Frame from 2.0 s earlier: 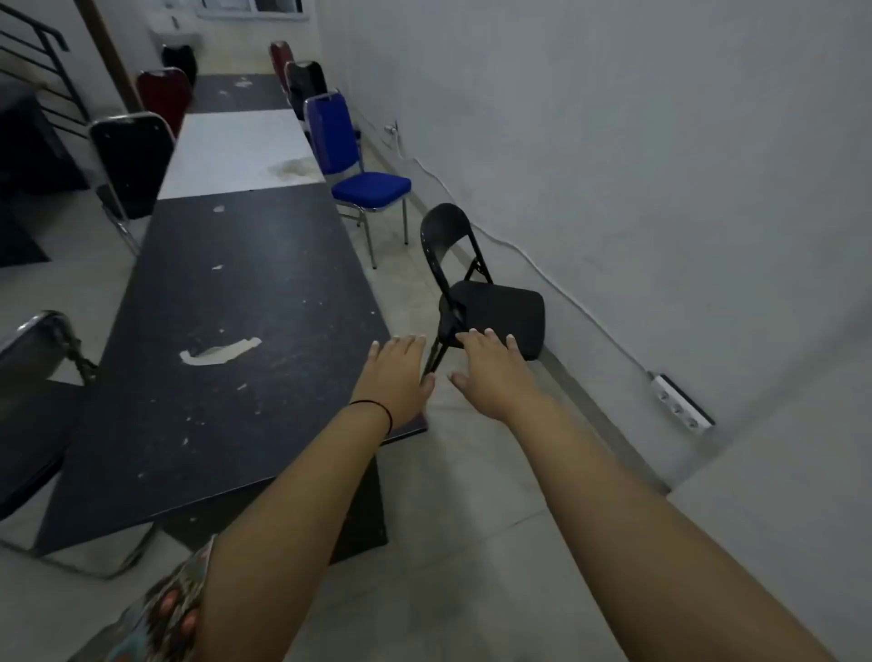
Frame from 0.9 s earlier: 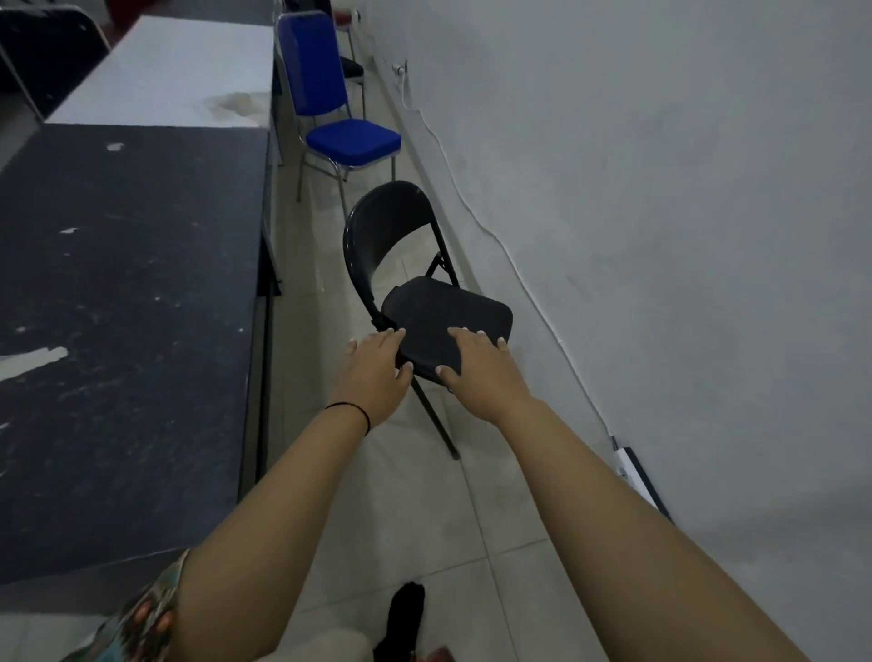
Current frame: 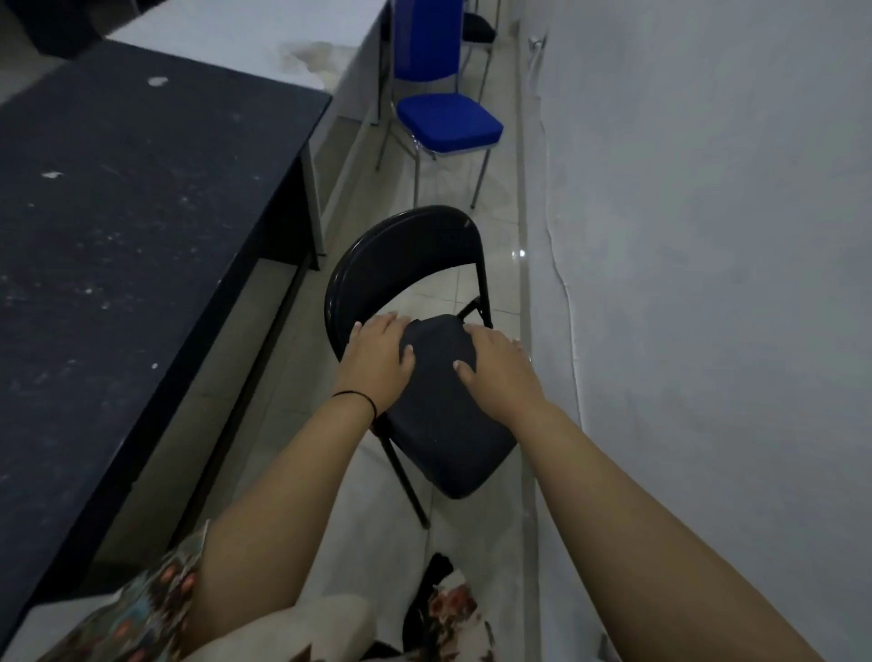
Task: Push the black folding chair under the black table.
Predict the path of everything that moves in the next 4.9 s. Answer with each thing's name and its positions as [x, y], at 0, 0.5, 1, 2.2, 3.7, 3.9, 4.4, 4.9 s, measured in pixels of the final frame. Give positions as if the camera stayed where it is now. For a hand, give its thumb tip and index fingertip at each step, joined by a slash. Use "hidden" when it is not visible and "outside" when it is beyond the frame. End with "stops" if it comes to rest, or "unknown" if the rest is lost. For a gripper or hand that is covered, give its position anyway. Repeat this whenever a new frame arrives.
black folding chair: [425, 341] [425, 341] [425, 341] [409, 335] [407, 319] [407, 315] [390, 326] [389, 326]
left hand: [408, 340]/[406, 308] [417, 284]/[413, 253] [399, 270]/[386, 239] [375, 241]/[356, 211] [413, 220]/[389, 208] [408, 209]/[383, 197] [413, 212]/[389, 215] [415, 200]/[396, 212]
right hand: [456, 358]/[466, 320] [468, 283]/[470, 254] [451, 237]/[445, 206] [429, 229]/[418, 197] [426, 195]/[402, 178] [419, 190]/[394, 174] [381, 195]/[355, 196] [364, 204]/[340, 209]

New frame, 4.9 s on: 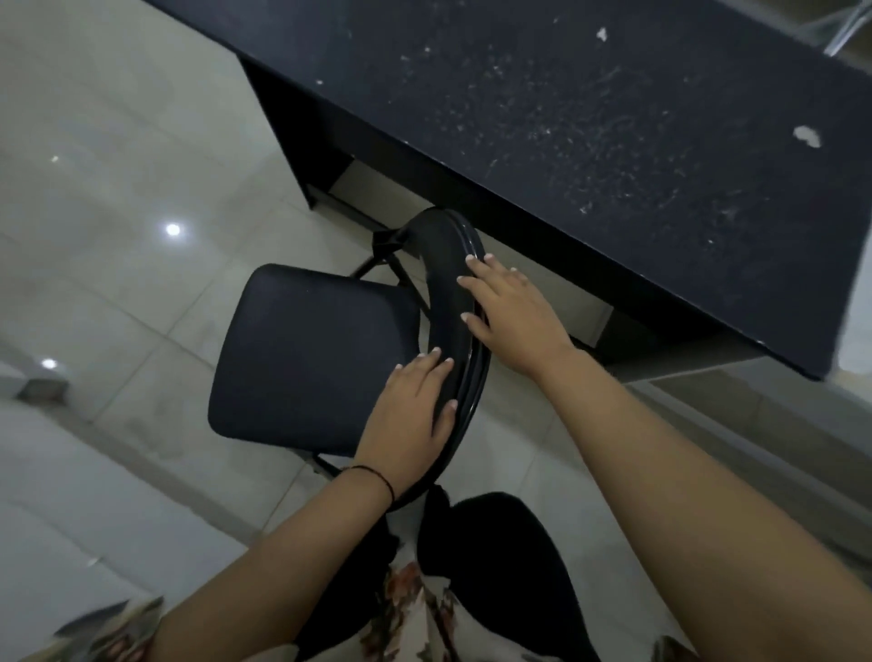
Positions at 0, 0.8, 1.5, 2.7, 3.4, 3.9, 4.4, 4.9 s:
black folding chair: [357, 352] [388, 343] [340, 355] [394, 410] [393, 380] [376, 315] [325, 275] [295, 262]
left hand: [452, 397]/[446, 362] [467, 390]/[433, 387] [379, 431]/[347, 410] [376, 507]/[305, 457] [343, 454]/[303, 384] [266, 358]/[257, 301] [232, 305]/[238, 249] [230, 296]/[253, 258]
right hand: [465, 312]/[462, 272] [451, 300]/[430, 283] [412, 333]/[396, 310] [466, 424]/[473, 380] [468, 427]/[486, 411] [391, 378]/[416, 373] [353, 336]/[377, 330] [343, 324]/[373, 324]

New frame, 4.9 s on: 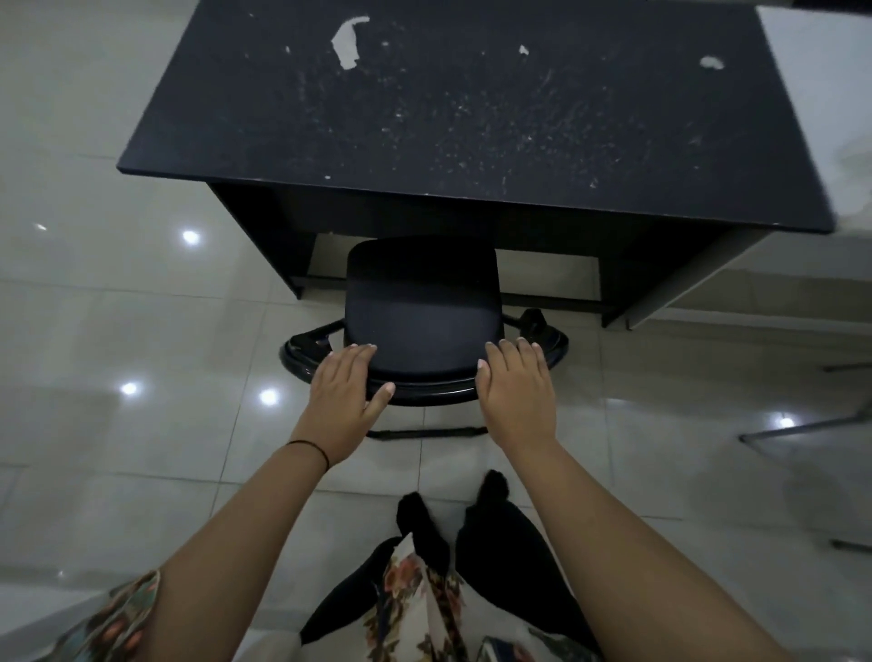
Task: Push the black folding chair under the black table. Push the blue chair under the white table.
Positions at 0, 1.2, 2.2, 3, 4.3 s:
black folding chair: [424, 328] [445, 319] [450, 315] [443, 323] [443, 323]
left hand: [390, 381]/[372, 345] [392, 342]/[388, 309] [430, 331]/[424, 295] [821, 210]/[806, 177] outside
right hand: [487, 360]/[496, 352] [496, 345]/[508, 326] [515, 331]/[522, 317] outside outside

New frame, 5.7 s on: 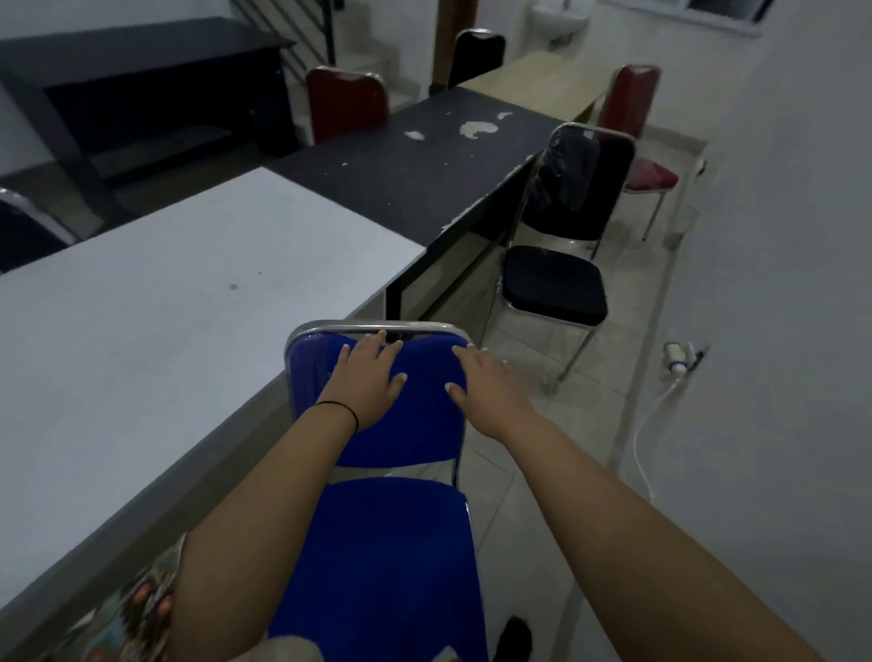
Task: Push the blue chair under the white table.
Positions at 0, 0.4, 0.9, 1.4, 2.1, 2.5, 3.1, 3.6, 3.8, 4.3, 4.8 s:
blue padded chair with chrome frame: [381, 491] [381, 491] [380, 494] [371, 538] [377, 565] [385, 612] [411, 617] [411, 605] [413, 604] [399, 575] [339, 529]
left hand: [404, 370]/[399, 335] [389, 361]/[369, 332] [418, 361]/[388, 333] [433, 315]/[382, 322] [451, 327]/[407, 315] [517, 381]/[476, 375] [610, 469]/[587, 459] [596, 413]/[572, 464] [596, 446]/[588, 491] [587, 425]/[552, 468] [509, 432]/[470, 467]
right hand: [447, 381]/[456, 342] [426, 342]/[415, 311] [402, 322]/[379, 305] [361, 330]/[327, 329] [371, 327]/[348, 345] [430, 377]/[405, 385] [524, 395]/[511, 394] [537, 383]/[502, 414] [537, 387]/[500, 416] [515, 380]/[486, 398] [472, 378]/[438, 386]

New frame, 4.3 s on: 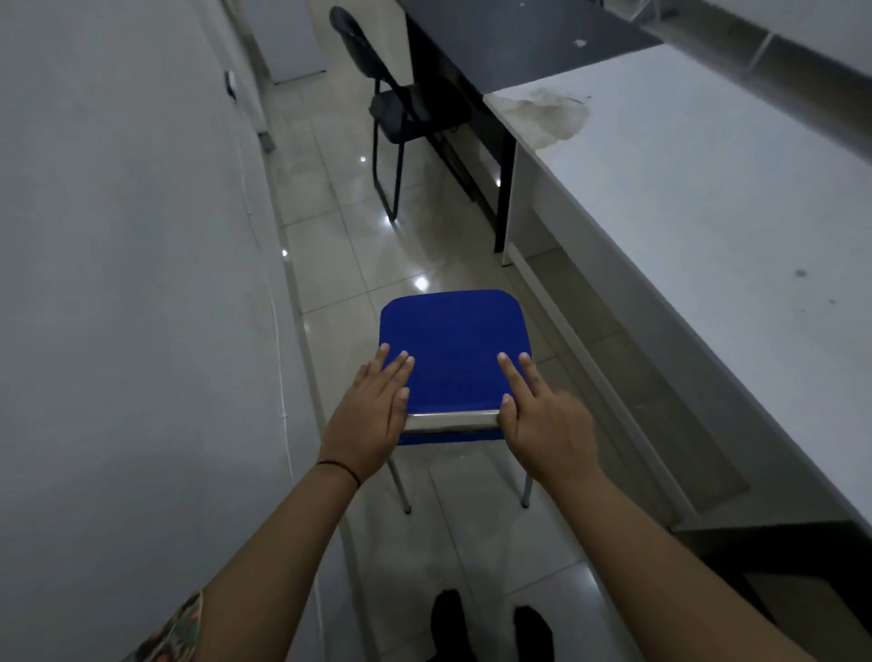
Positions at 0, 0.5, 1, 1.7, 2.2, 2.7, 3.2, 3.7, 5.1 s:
blue padded chair with chrome frame: [454, 369] [503, 332] [505, 289] [469, 251] [464, 224] [461, 209] [439, 207] [448, 202] [486, 195]
left hand: [406, 384]/[405, 353] [451, 314]/[456, 311] [439, 269]/[450, 271] [409, 246]/[426, 253] [399, 196]/[413, 205] [417, 191]/[436, 204] [387, 203]/[400, 214] [404, 199]/[428, 198] [449, 176]/[470, 177]
right hand: [506, 395]/[506, 360] [533, 352]/[547, 334] [520, 308]/[534, 298] [482, 280]/[502, 273] [448, 238]/[469, 244] [452, 225]/[475, 219] [421, 226]/[449, 230] [433, 220]/[453, 244] [476, 214]/[499, 223]

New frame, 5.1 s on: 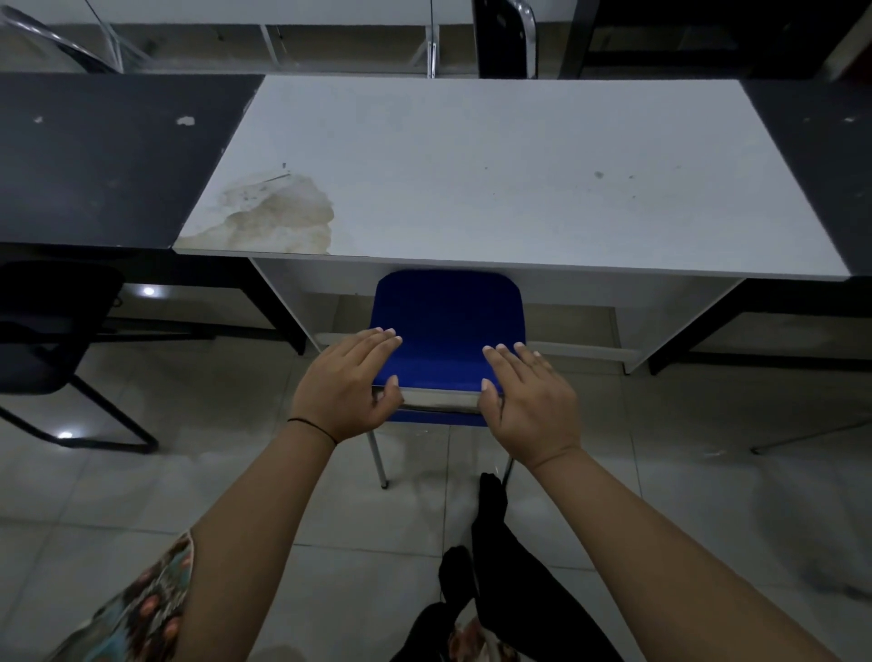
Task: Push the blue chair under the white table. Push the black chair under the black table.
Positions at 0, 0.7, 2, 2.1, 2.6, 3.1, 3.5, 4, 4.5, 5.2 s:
blue padded chair with chrome frame: [447, 348] [473, 351] hidden hidden hidden hidden hidden hidden hidden hidden
left hand: [392, 377]/[393, 348] [479, 303]/[485, 283] outside outside outside outside outside outside outside outside
right hand: [488, 379]/[491, 357] [519, 331]/[521, 297] outside outside outside outside outside outside outside outside

